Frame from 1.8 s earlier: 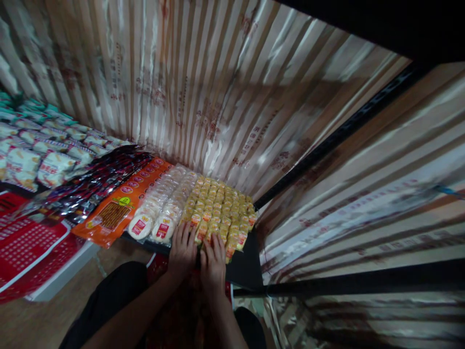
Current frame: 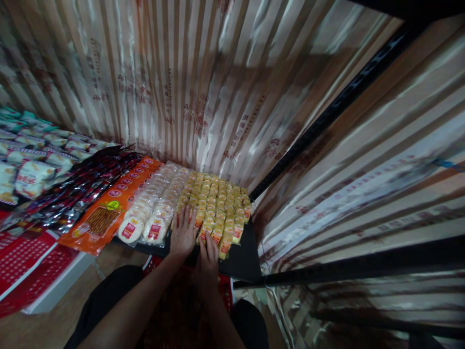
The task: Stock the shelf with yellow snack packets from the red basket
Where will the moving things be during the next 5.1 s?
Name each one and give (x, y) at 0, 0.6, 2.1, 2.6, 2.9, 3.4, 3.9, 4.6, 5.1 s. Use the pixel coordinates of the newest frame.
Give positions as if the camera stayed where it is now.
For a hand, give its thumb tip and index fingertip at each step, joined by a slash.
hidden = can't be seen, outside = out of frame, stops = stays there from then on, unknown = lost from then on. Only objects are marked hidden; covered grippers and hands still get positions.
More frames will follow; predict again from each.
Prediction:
left hand: (196, 227)/(195, 211) (194, 227)/(195, 211) (207, 234)/(207, 216) (210, 233)/(207, 214) (210, 231)/(206, 213) (209, 231)/(206, 213) stops
right hand: (203, 254)/(200, 237) (201, 252)/(201, 235) (198, 189)/(206, 183) (200, 181)/(208, 176) (202, 180)/(209, 176) (196, 178)/(202, 173) (187, 180)/(192, 174) (192, 189)/(201, 182) (197, 186)/(208, 181)

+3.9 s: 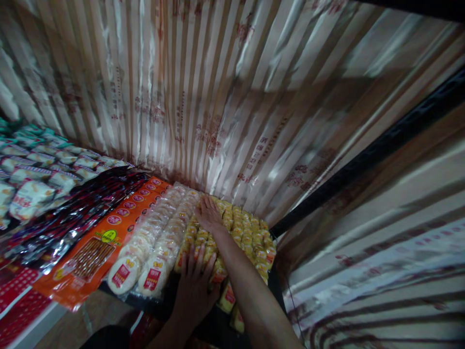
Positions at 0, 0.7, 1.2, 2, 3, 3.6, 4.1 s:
row of yellow snack packets: (246, 236) (246, 236) (246, 236) (246, 236) (246, 236) (246, 236) (260, 278)
left hand: (220, 282)/(216, 255) (216, 280)/(213, 254) (217, 281)/(213, 253) (218, 282)/(213, 255) (220, 280)/(225, 269) (219, 280)/(223, 260) (218, 281)/(224, 262)
right hand: (195, 208)/(201, 199) (200, 220)/(211, 210) (207, 216)/(219, 210) (209, 214)/(222, 211) (210, 213)/(219, 210) (216, 213)/(221, 210) (237, 286)/(242, 273)

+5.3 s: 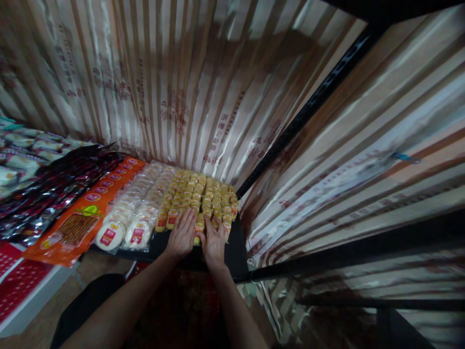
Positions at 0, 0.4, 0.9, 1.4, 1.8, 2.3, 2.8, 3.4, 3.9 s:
row of yellow snack packets: (217, 213) (218, 212) (215, 205) (215, 200) stops
left hand: (194, 231)/(198, 217) (202, 237)/(202, 219) (201, 236)/(201, 218) stops
right hand: (201, 230)/(205, 215) (205, 229)/(205, 215) (206, 220)/(206, 208) (204, 216)/(208, 202) (207, 210)/(208, 199) (203, 201)/(212, 199) (207, 196)/(212, 196) (211, 192)/(212, 190) (211, 189)/(209, 186)

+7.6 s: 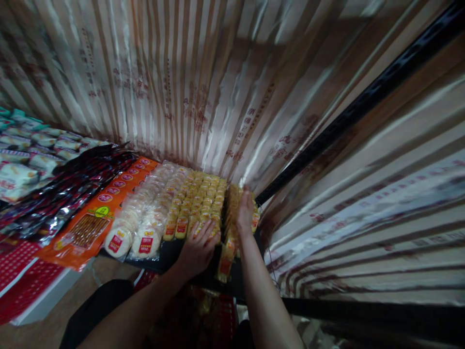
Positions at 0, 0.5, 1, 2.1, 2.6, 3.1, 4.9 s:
row of yellow snack packets: (231, 231) (233, 234) (232, 229) (225, 223) (226, 224) (225, 223) hidden
left hand: (214, 248)/(221, 234) (214, 249)/(221, 236) (214, 248)/(220, 236) (214, 247)/(220, 234) (215, 247)/(220, 233) (214, 247)/(220, 233) (214, 252)/(226, 244)
right hand: (247, 193)/(245, 186) (240, 271)/(240, 256) (232, 254)/(233, 241) (237, 218)/(234, 209) (241, 206)/(237, 201) (243, 200)/(237, 193) unknown

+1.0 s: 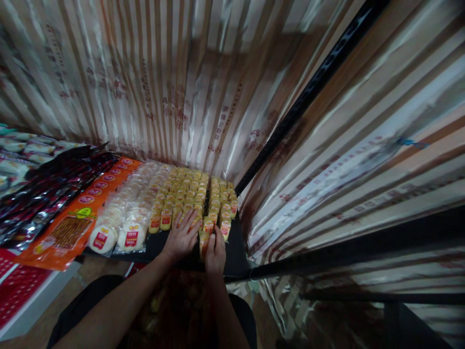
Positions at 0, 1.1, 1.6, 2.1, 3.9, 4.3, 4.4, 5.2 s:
right hand: (213, 235)/(215, 225) (217, 205)/(215, 199) (221, 194)/(218, 191) (222, 189)/(217, 183) unknown

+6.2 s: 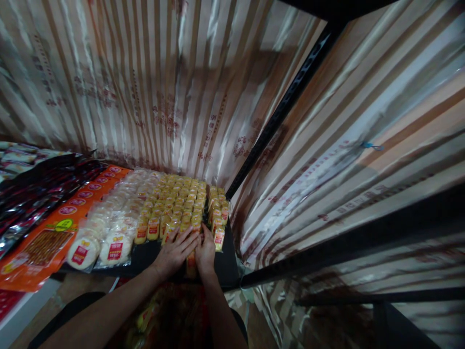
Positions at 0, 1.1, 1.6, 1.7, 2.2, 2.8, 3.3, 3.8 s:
yellow snack packet: (219, 237) (219, 237) (219, 237) (219, 237) (219, 237) (219, 234) (207, 228) (208, 229)

